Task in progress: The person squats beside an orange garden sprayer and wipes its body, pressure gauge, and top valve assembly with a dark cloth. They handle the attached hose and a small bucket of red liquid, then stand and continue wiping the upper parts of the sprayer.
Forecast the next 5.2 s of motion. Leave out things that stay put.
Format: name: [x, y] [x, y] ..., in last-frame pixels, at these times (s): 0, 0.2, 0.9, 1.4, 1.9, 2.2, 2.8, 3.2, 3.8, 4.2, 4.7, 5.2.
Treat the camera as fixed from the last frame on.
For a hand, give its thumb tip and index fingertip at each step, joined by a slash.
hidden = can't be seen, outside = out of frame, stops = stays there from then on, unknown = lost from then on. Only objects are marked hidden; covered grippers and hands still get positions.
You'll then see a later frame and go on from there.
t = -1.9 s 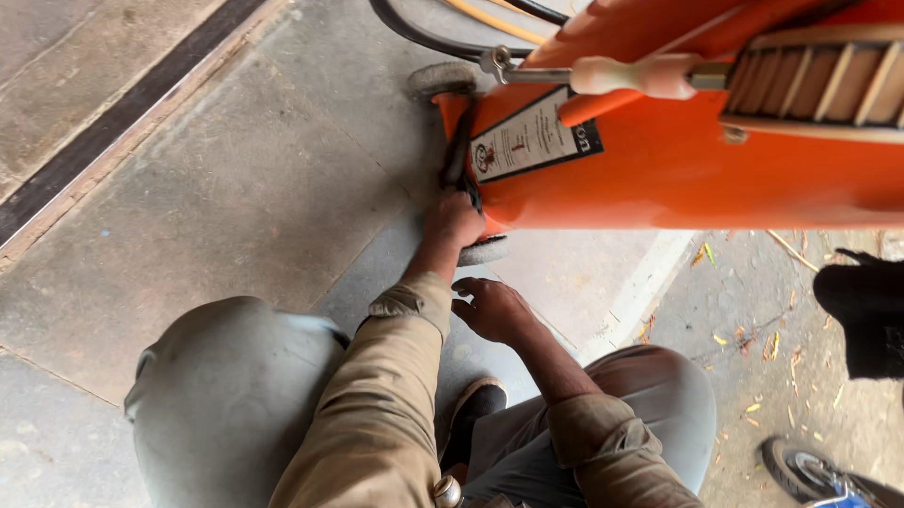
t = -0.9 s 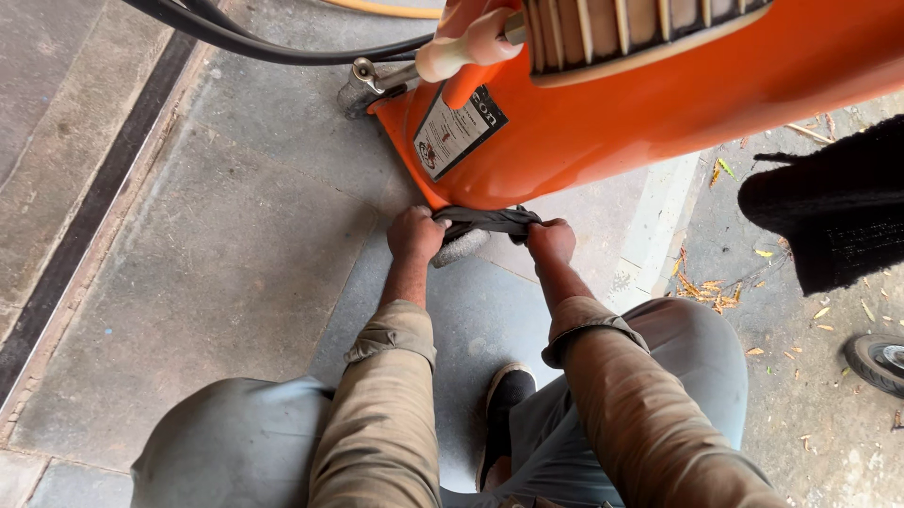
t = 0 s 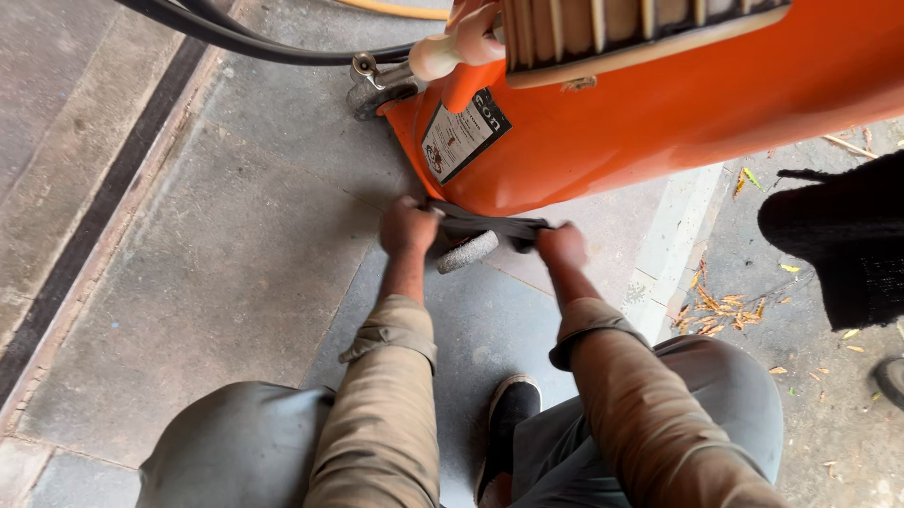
dark wiping cloth: [487, 226] [562, 225] [412, 245] [398, 131] [449, 170] [489, 124] [442, 139] [429, 198] [390, 132] [405, 126] [408, 127] [480, 190]
orange wheeled sprayer tank: [614, 106] [614, 106] [614, 106] [673, 98] [666, 97] [700, 4] [580, 0] stops
left hand: [429, 206]/[420, 207] [415, 190]/[401, 195] [413, 200]/[409, 207] [424, 117]/[431, 105] [485, 181]/[474, 135] [529, 141]/[510, 98] [492, 171]/[466, 139] [379, 218]/[360, 209] [389, 188]/[359, 160] [383, 146]/[361, 105] [393, 145]/[378, 139] [403, 183]/[399, 181]
right hand: [542, 229]/[555, 231] [639, 216]/[647, 232] [490, 232]/[478, 225] [632, 220]/[721, 215] [612, 206]/[712, 195] [665, 143]/[756, 87] [596, 134]/[595, 139] [444, 176]/[444, 172] [392, 134]/[404, 94] [406, 128]/[413, 103] [436, 134]/[428, 113] [502, 189]/[499, 183]

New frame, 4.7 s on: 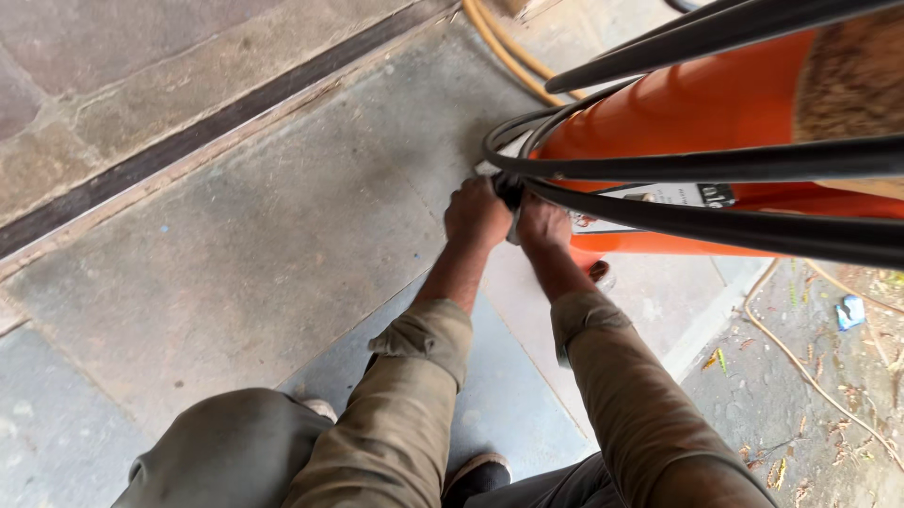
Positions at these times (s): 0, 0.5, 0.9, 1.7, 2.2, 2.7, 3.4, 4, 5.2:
dark wiping cloth: [507, 190] [550, 274] [543, 285] [598, 312] [651, 300] [762, 289] outside outside [758, 299]
pressure gauge with ribbed tan cover and stem: outside outside outside outside outside outside outside [857, 277] [882, 318]
left hand: [504, 199]/[489, 188] [488, 235]/[481, 231] [518, 232]/[530, 256] [554, 264]/[534, 252] [798, 361]/[820, 302] [797, 304]/[794, 271] [780, 314]/[778, 283] [755, 316]/[756, 283] [797, 320]/[819, 256]
right hand: [530, 208]/[530, 188] [573, 282]/[569, 276] [544, 305]/[538, 293] [621, 317]/[616, 299] [647, 300]/[663, 290] [713, 292]/[740, 287] [887, 347]/outside outside [791, 317]/[786, 304]

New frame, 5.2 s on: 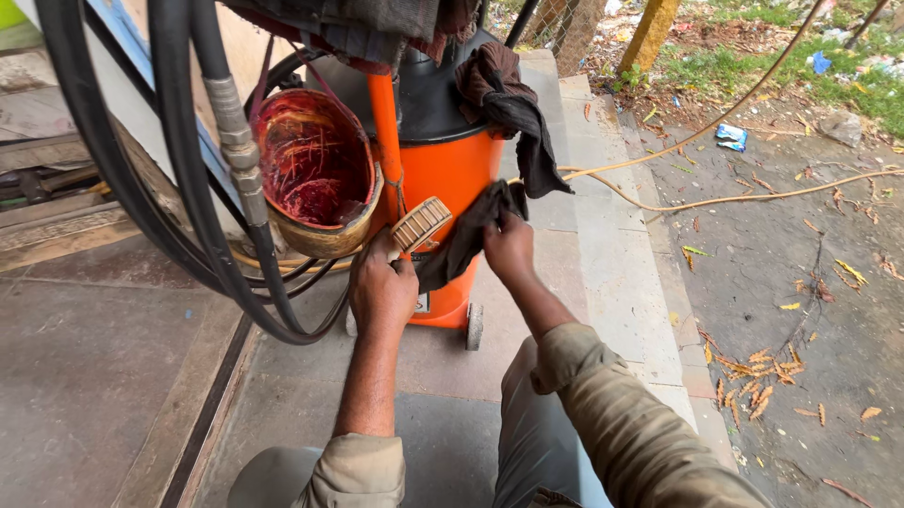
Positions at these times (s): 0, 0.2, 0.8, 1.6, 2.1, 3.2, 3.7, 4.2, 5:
dark wiping cloth: [470, 233] [479, 265] [388, 285] [417, 187] [386, 146] [388, 214] hidden hidden [363, 276]
pressure gauge with ribbed tan cover and stem: [421, 224] [427, 213] [436, 203] [429, 216] [423, 226] hidden hidden [409, 261] [397, 235]
left hand: [404, 256]/[386, 230] [410, 270]/[389, 260] [392, 282]/[391, 275] [397, 239]/[353, 190] [387, 258]/[350, 199] [376, 230]/[361, 190] unknown
right hand: [487, 224]/[488, 218] [490, 260]/[496, 242] [410, 253]/[409, 227] [403, 186]/[430, 158] [413, 59]/[432, 45] [378, 229]/[379, 201] unknown

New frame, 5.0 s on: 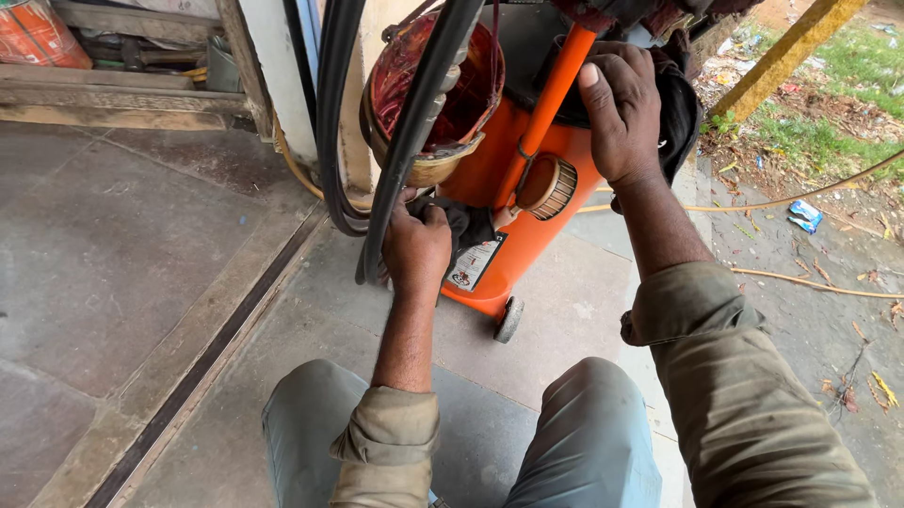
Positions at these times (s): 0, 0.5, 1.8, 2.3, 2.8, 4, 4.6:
dark wiping cloth: [459, 226] [482, 220] hidden [490, 146] hidden [453, 239] [454, 289]
left hand: [433, 204]/[412, 190] [503, 231]/[485, 209] [494, 192]/[489, 164] [493, 182]/[489, 148] [476, 152]/[471, 142] [443, 237]/[445, 224] [456, 234]/[433, 212]
right hand: [585, 73]/[582, 68] [589, 75]/[580, 78] [588, 71]/[578, 73] [595, 70]/[582, 69] [590, 69]/[577, 69] [602, 64]/[585, 61] [621, 79]/[611, 76]

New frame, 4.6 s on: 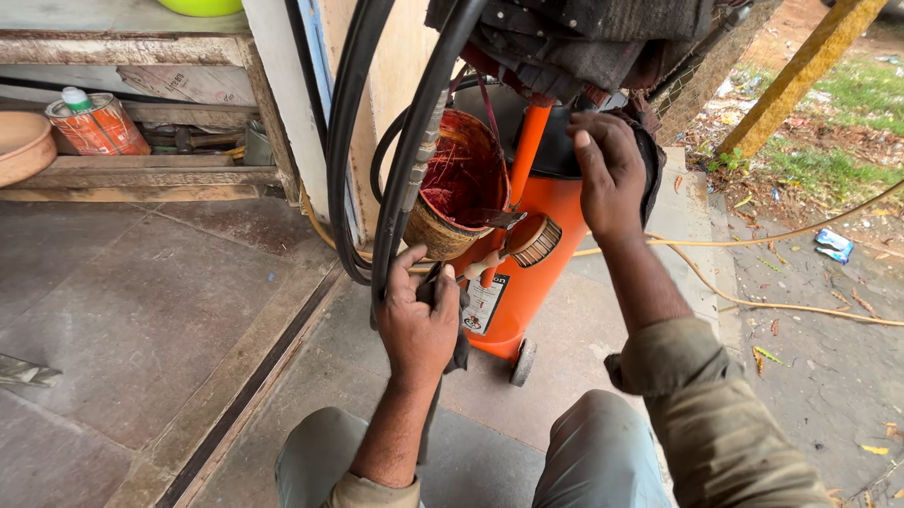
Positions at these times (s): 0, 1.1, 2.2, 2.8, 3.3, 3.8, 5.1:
dark wiping cloth: [449, 325] [439, 323] [430, 323] [432, 331] [479, 371] [526, 372] [516, 247]
pressure gauge with ribbed tan cover and stem: [534, 240] [534, 240] [534, 240] [534, 240] [534, 240] [552, 224] [608, 180]
small tan bucket with red interior: [452, 183] [462, 177] [464, 171] [460, 181] [470, 162] stops
left hand: [448, 275]/[429, 256] [455, 262]/[412, 211] [422, 215]/[432, 223] [436, 245]/[421, 227] [480, 322]/[485, 314] [532, 272]/[502, 241] [508, 223]/[513, 205]
right hand: [582, 137]/[575, 135] [443, 253]/[487, 207] [437, 208]/[501, 147] [447, 258]/[502, 201] [494, 362]/[478, 334] [541, 348]/[528, 334] [523, 212]/[544, 193]

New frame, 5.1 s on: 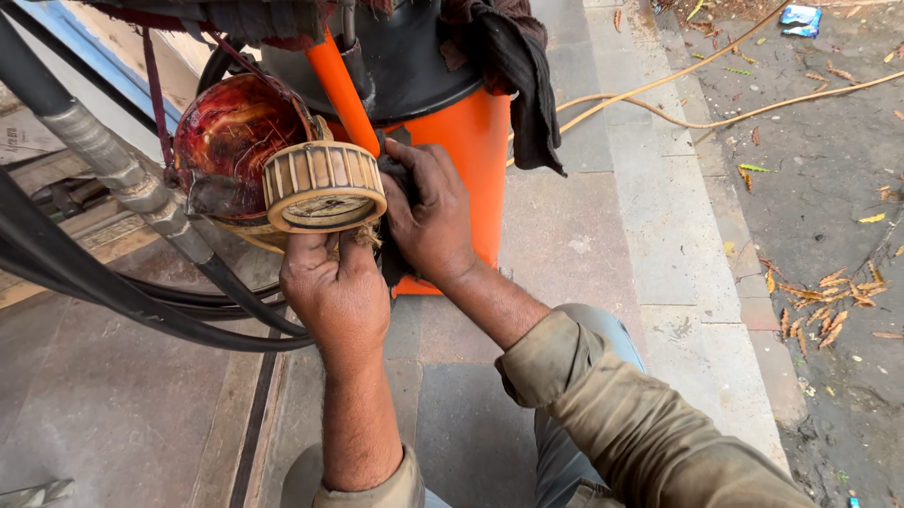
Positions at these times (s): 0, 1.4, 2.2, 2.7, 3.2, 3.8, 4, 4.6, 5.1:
dark wiping cloth: [394, 226] [476, 333] [473, 349] [469, 327] [470, 158] [474, 189] [455, 174] [402, 140] [409, 156]
pressure gauge with ribbed tan cover and stem: [323, 188] [397, 201] [422, 231] hidden hidden [399, 206] [391, 208] [383, 218] [385, 216]
left hand: [356, 213]/[353, 189] [397, 233]/[391, 218] [432, 247]/[427, 238] unknown
right hand: [386, 183]/[399, 151] [468, 305]/[468, 298] [468, 341]/[470, 326] [462, 314]/[464, 298] [458, 214]/[475, 180] [463, 176]/[476, 173] [451, 162]/[467, 141] [384, 126]/[380, 89] [365, 129]/[374, 89]

